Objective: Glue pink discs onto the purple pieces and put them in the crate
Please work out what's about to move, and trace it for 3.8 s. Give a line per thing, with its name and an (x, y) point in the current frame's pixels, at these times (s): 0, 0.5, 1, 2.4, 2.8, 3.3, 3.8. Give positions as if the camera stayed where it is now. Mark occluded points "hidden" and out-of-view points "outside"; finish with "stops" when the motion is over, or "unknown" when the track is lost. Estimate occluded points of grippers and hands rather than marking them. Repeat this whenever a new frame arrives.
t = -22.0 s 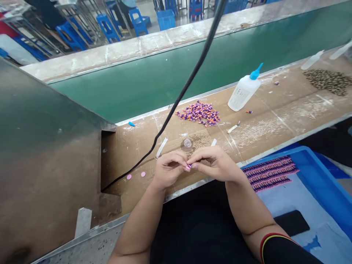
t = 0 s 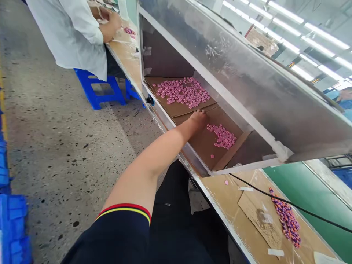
small pink disc: hidden hidden (248, 229) (296, 214) (298, 214) (295, 214) (300, 216)
small purple piece: hidden hidden (290, 219) (300, 221) (301, 220) (296, 217) (300, 218)

